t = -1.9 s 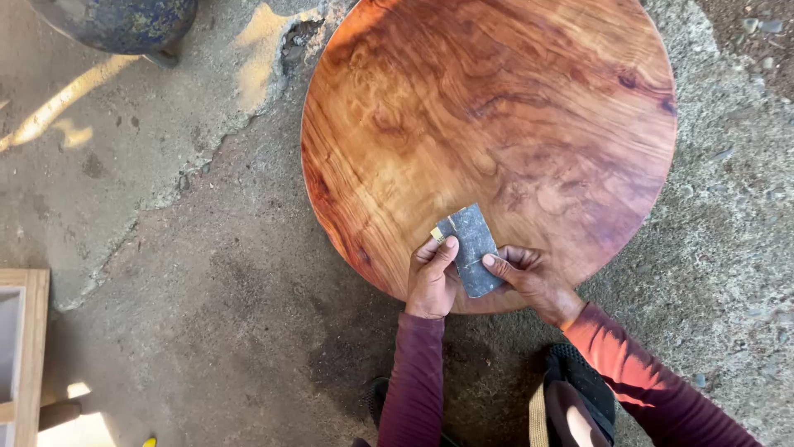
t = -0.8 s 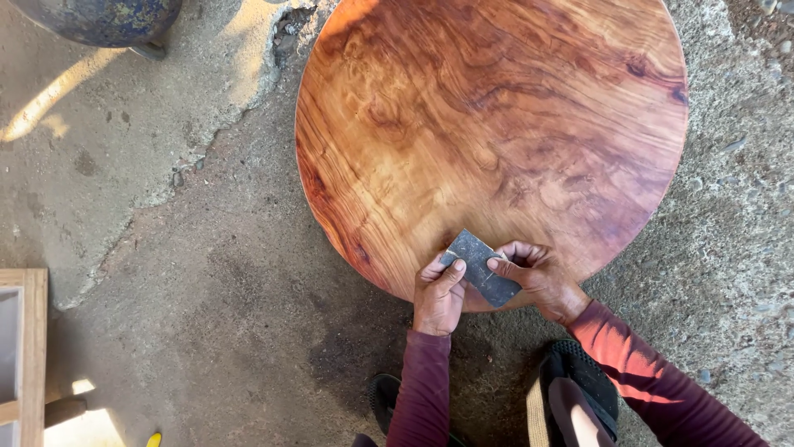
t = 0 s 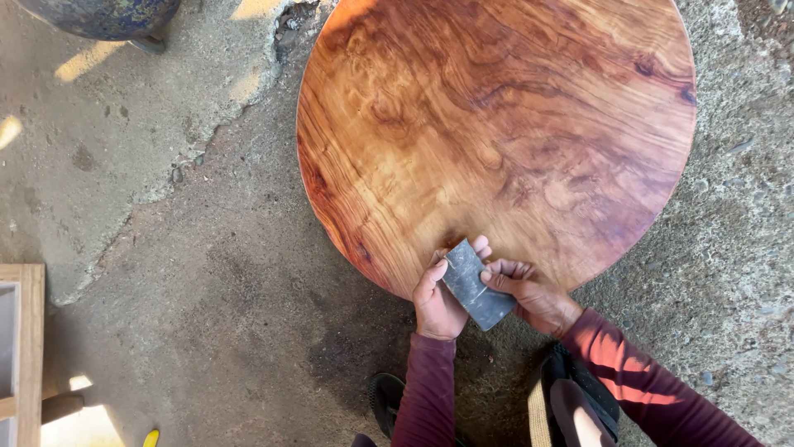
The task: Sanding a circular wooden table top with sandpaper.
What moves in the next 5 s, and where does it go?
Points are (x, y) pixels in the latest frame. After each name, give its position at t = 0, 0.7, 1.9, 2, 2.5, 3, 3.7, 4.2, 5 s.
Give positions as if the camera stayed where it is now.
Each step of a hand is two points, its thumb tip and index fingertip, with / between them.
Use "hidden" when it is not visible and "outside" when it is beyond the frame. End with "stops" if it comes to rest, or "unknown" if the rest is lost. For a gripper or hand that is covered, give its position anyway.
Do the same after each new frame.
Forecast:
folded gray sandpaper: (475, 286) (421, 288) (489, 295) (474, 259) (467, 252) (408, 63) (427, 116) (442, 218) (384, 165)
round wooden table top: (496, 118) (493, 122) (453, 178) (450, 187) (466, 179) stops
left hand: (441, 261)/(465, 242) (408, 263)/(412, 255) (507, 308)/(500, 300) (494, 274)/(478, 254) (430, 95)/(421, 84) (412, 45)/(409, 33) (445, 130)/(438, 110) (461, 249)/(447, 224) (399, 179)/(394, 163)
right hand: (488, 275)/(484, 275) (639, 179)/(648, 170) (608, 181)/(638, 194) (595, 134)/(636, 140) (575, 39)/(604, 59) (556, 44)/(598, 56) (556, 49)/(594, 60) (571, 44)/(608, 63) (581, 50)/(612, 65)

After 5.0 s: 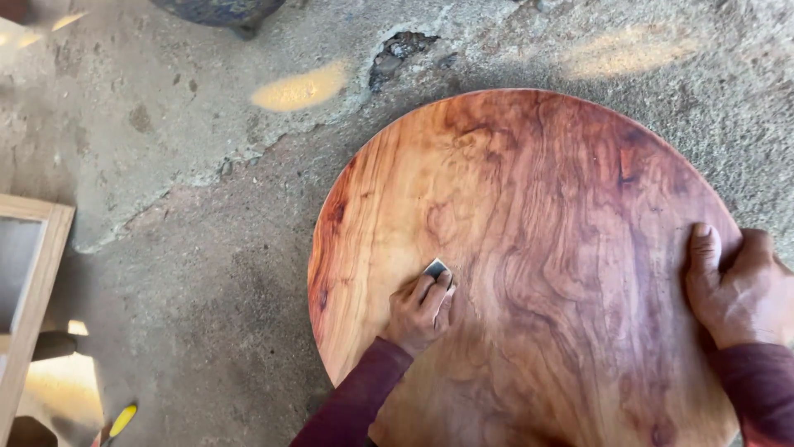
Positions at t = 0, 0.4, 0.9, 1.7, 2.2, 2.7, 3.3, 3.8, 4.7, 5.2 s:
folded gray sandpaper: (437, 271) (454, 104) (438, 98) (455, 428) (431, 392) (484, 130) (436, 166) (403, 240) (368, 193) (352, 187)
left hand: (448, 291)/(449, 274) (462, 121)/(463, 114) (450, 121)/(447, 104) outside/(458, 440) (429, 409)/(440, 399) (491, 145)/(492, 124) (437, 179)/(441, 154) (408, 254)/(409, 232) (376, 209)/(376, 189) (359, 204)/(348, 185)
right hand: (703, 235)/(730, 258) (709, 241)/(739, 277) (728, 239)/(744, 275) (491, 421)/(489, 376) (548, 273)/(578, 223) (573, 263)/(614, 211) (567, 261)/(610, 210) (567, 264)/(609, 214) (574, 263)/(610, 216) (589, 258)/(630, 209)

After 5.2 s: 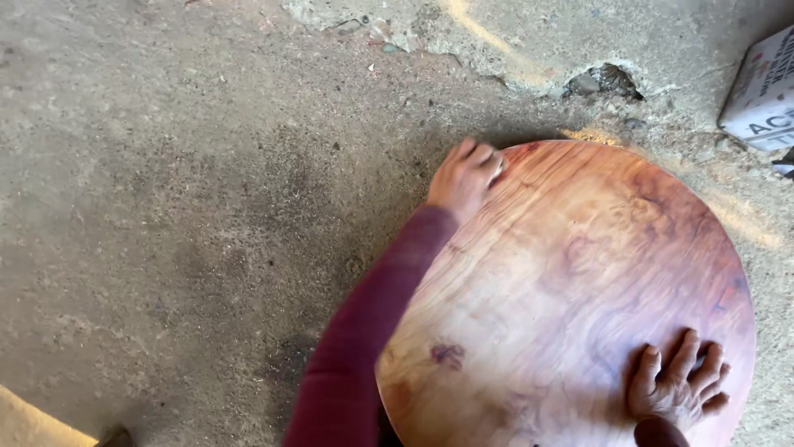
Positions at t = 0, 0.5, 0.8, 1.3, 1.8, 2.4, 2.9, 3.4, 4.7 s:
folded gray sandpaper: (493, 168) (501, 178) (438, 275) (460, 356) (517, 305) (508, 371) (553, 293) (451, 428) (451, 426)
left hand: (484, 187)/(491, 163) (485, 192)/(500, 180) (435, 297)/(450, 280) (452, 365)/(463, 352) (502, 328)/(525, 314) (567, 286)/(580, 279) (542, 312)/(559, 303) outside/(458, 438) outside/(459, 435)
right hand: (645, 349)/(690, 330) (637, 358)/(680, 350) (620, 374)/(674, 365) (599, 386)/(652, 373) (591, 406)/(639, 387) (582, 410)/(629, 392) (580, 406)/(631, 388) (517, 357)/(544, 316) (518, 359)/(541, 319)

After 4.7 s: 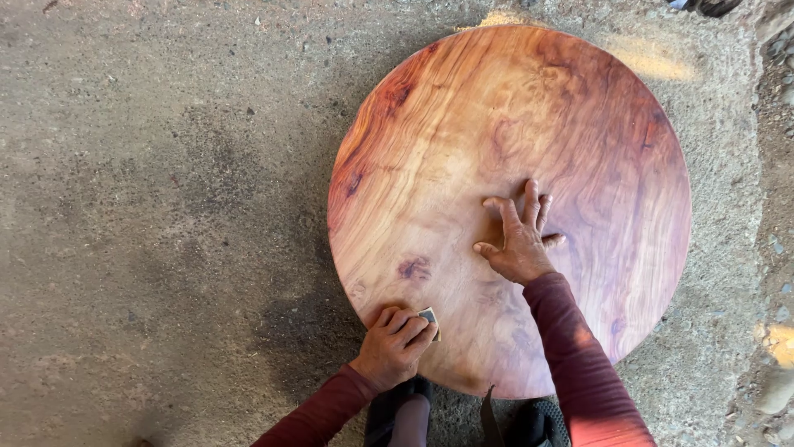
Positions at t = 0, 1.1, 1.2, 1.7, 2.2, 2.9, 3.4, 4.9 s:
folded gray sandpaper: (427, 323) (501, 190) (515, 160) (552, 192) (557, 230) (592, 183) (567, 209) (575, 327)
left hand: (421, 345)/(435, 327) (493, 214)/(509, 191) (509, 198)/(517, 172) (550, 203)/(560, 192) (559, 258)/(572, 232) (593, 201)/(591, 195) (566, 225)/(572, 216) (554, 300)/(562, 292)
right hand: (476, 250)/(486, 207) (484, 323)/(503, 286) (496, 319)/(518, 280) (584, 326)/(630, 320) (609, 333)/(635, 344) (614, 343)/(598, 347) (615, 342)/(600, 343) (584, 360)/(599, 298)

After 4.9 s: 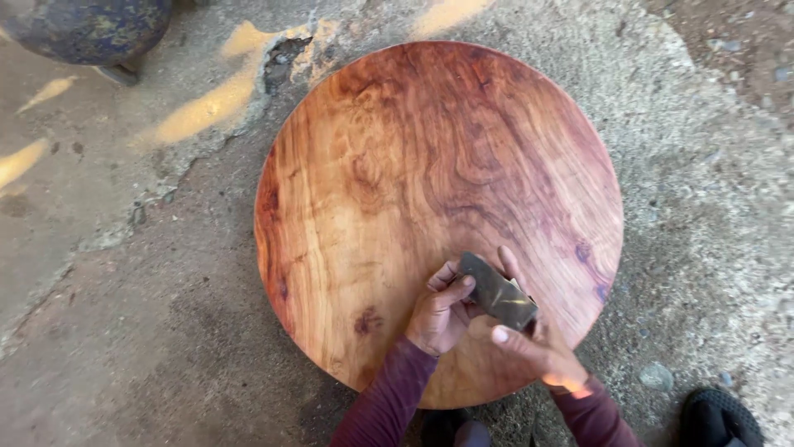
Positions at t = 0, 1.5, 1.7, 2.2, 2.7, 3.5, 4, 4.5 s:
folded gray sandpaper: (498, 293) (554, 280) (577, 272) (506, 167) (498, 167) (446, 86) (420, 74) (384, 92)
left hand: (471, 278)/(477, 266) (479, 276)/(485, 261) (399, 241)/(386, 220) (405, 228)/(380, 192) (302, 191)/(262, 175) (296, 205)/(259, 186) (298, 201)/(259, 183) (292, 210)/(257, 196)
right hand: (497, 324)/(508, 253) (572, 290)/(558, 282) (569, 287)/(579, 255) (498, 187)/(507, 146) (486, 180)/(490, 141) (440, 102)/(440, 68) (413, 91)/(413, 52) (374, 106)/(356, 77)

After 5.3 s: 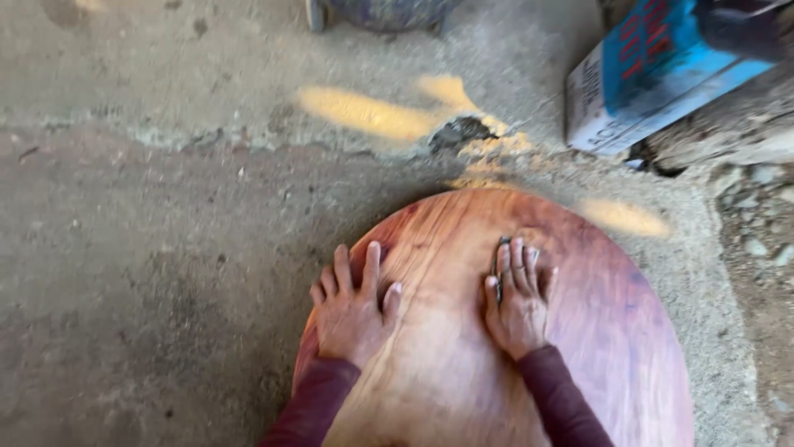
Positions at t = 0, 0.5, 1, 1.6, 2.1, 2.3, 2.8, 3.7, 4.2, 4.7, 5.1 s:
folded gray sandpaper: (505, 266) (458, 283) (435, 287) (423, 227) (418, 220) (397, 243) (457, 216) (437, 384) (500, 424) (363, 428) (329, 409)
left hand: (395, 289)/(370, 246) (379, 285)/(341, 252) (384, 289)/(348, 255) (371, 277)/(344, 249) (371, 273)/(350, 246) (376, 271)/(358, 245) (379, 273)/(359, 253) (375, 269)/(351, 246) outside/(428, 424) (372, 427)/(364, 388) (363, 428)/(347, 384)
right hand: (492, 270)/(507, 238) (446, 294)/(460, 260) (419, 297)/(432, 259) (409, 245)/(421, 210) (399, 225)/(407, 191) (381, 259)/(377, 227) (452, 225)/(463, 195) (422, 403)/(440, 358) (543, 428)/(511, 416) (490, 446)/(488, 428) outside/(519, 437)

